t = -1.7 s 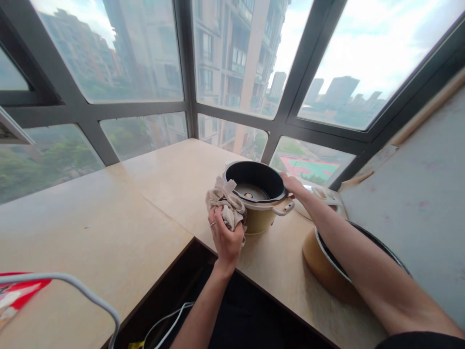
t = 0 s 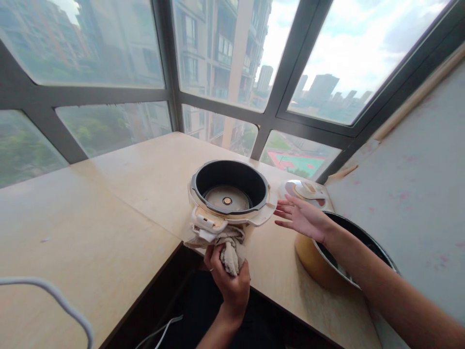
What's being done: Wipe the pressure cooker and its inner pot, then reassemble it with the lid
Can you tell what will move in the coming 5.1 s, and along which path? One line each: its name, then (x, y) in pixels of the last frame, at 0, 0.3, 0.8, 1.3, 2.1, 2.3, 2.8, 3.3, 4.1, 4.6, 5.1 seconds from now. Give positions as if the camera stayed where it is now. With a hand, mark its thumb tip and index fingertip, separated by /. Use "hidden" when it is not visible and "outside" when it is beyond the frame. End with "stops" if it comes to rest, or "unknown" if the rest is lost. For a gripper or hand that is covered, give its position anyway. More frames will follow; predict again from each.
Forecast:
gold and white pressure cooker base: (230, 199) (228, 197) (227, 197) (226, 192) (212, 195) (215, 196) (216, 196) (216, 193) (229, 185) (232, 185) (234, 180)
beige cleaning cloth: (222, 246) (226, 243) (217, 243) (182, 202) (180, 230) (177, 227) (201, 246) (196, 240) (187, 190) (207, 210) (198, 188)
left hand: (237, 253)/(222, 243) (235, 247)/(222, 238) (226, 249)/(217, 244) (189, 204)/(181, 203) (197, 232)/(180, 230) (190, 230)/(173, 227) (216, 246)/(200, 244) (216, 230)/(201, 228) (195, 192)/(184, 189) (216, 210)/(202, 207) (205, 191)/(193, 185)
right hand: (282, 196)/(278, 204) (275, 172)/(272, 178) (243, 159)/(243, 162) (263, 170)/(258, 174) (261, 207)/(266, 206) (265, 203)/(274, 198) (211, 150)/(214, 151) (199, 159)/(207, 166) (244, 157)/(248, 165) (256, 163)/(259, 166) unknown

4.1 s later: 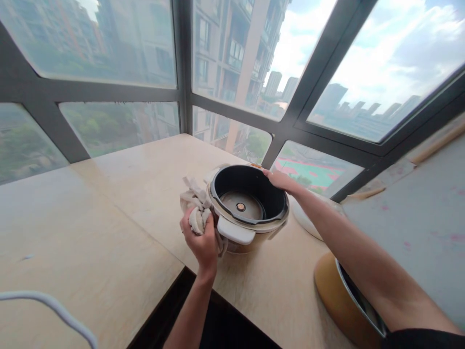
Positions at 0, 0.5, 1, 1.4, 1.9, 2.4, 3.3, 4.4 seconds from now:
gold and white pressure cooker base: (246, 206) (251, 209) (251, 201) (251, 199) (252, 202) (253, 204) (258, 207) (258, 207)
beige cleaning cloth: (198, 210) (221, 238) (210, 207) (207, 203) (210, 216) (218, 220) (286, 291) (289, 291)
left hand: (208, 213)/(194, 209) (232, 239)/(215, 234) (218, 211)/(205, 203) (212, 205)/(200, 197) (219, 222)/(206, 215) (228, 227)/(211, 215) (293, 296)/(280, 269) (280, 280)/(276, 260)
right hand: (261, 171)/(263, 179) (275, 180)/(278, 184) unknown

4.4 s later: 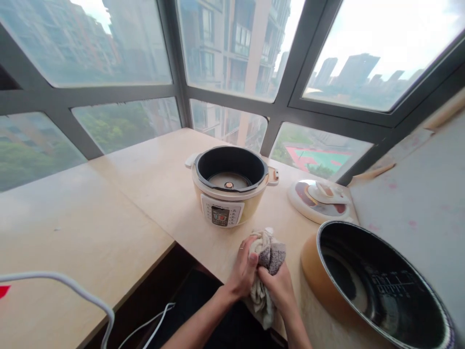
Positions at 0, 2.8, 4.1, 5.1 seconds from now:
beige cleaning cloth: (264, 264) (254, 275) (281, 282) (257, 258)
gold inner pot with black lining: (372, 286) (372, 286) (372, 286) (364, 278)
left hand: (252, 252)/(257, 237) (147, 161)/(134, 158) (296, 326)/(287, 265) (267, 267)/(262, 251)
right hand: (259, 262)/(262, 249) (268, 270)/(266, 228) (280, 284)/(298, 252) (390, 313)/(417, 313)

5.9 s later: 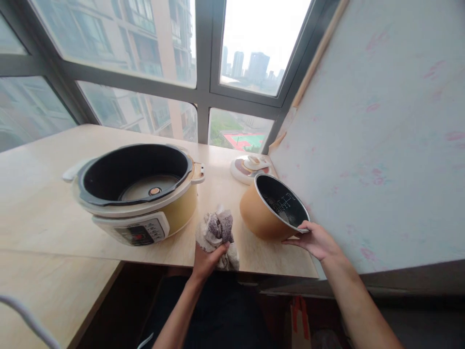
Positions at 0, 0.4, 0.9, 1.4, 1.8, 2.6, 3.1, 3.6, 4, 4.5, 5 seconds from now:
beige cleaning cloth: (217, 234) (216, 230) (219, 223) (226, 200) (220, 200) (240, 218) (236, 228) (230, 228) (229, 231) stops
gold inner pot with black lining: (274, 216) (270, 221) (275, 241) (274, 261) (278, 254) (280, 219) (270, 211) (264, 211) (260, 213) stops
left hand: (227, 240)/(219, 228) (230, 240)/(220, 224) (225, 229)/(221, 212) (229, 196)/(228, 195) (222, 197)/(219, 202) (248, 228)/(234, 206) (250, 235)/(239, 222) (246, 232)/(236, 221) (241, 233)/(232, 225) (236, 235)/(222, 227) (235, 236)/(219, 228)

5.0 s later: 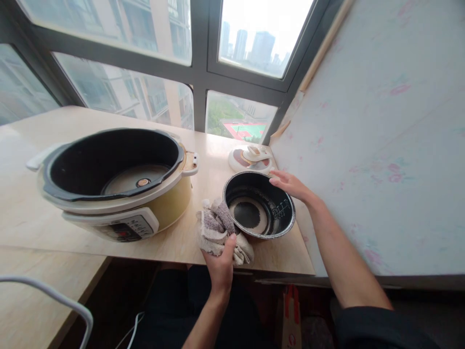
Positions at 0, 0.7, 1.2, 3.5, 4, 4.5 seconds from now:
beige cleaning cloth: (222, 230) (211, 203) (219, 220) (247, 257) (258, 265) (311, 212)
left hand: (230, 233)/(214, 224) (216, 205)/(207, 197) (229, 226)/(221, 220) (255, 272)/(246, 255) (265, 289)/(243, 245) (340, 280)/(300, 198)
right hand: (270, 181)/(271, 171) (269, 186)/(266, 175) (282, 201)/(285, 195) (280, 216)/(285, 211) (310, 232)/(307, 220) (313, 235)/(300, 205)

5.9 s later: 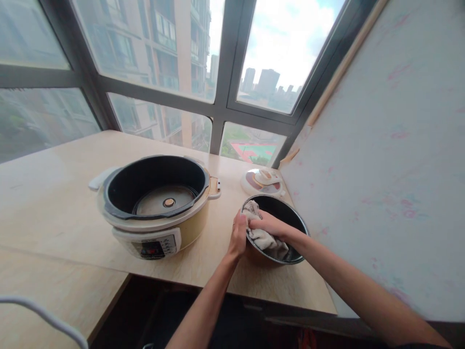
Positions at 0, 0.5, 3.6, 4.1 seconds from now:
beige cleaning cloth: (264, 235) (271, 243) hidden (273, 246)
gold inner pot with black lining: (273, 232) (274, 232) (282, 239) (281, 239)
left hand: (244, 215)/(248, 210) (248, 225)/(247, 207) (253, 231)/(257, 221) (251, 231)/(255, 222)
right hand: (251, 225)/(247, 221) (290, 245)/(274, 242) unknown

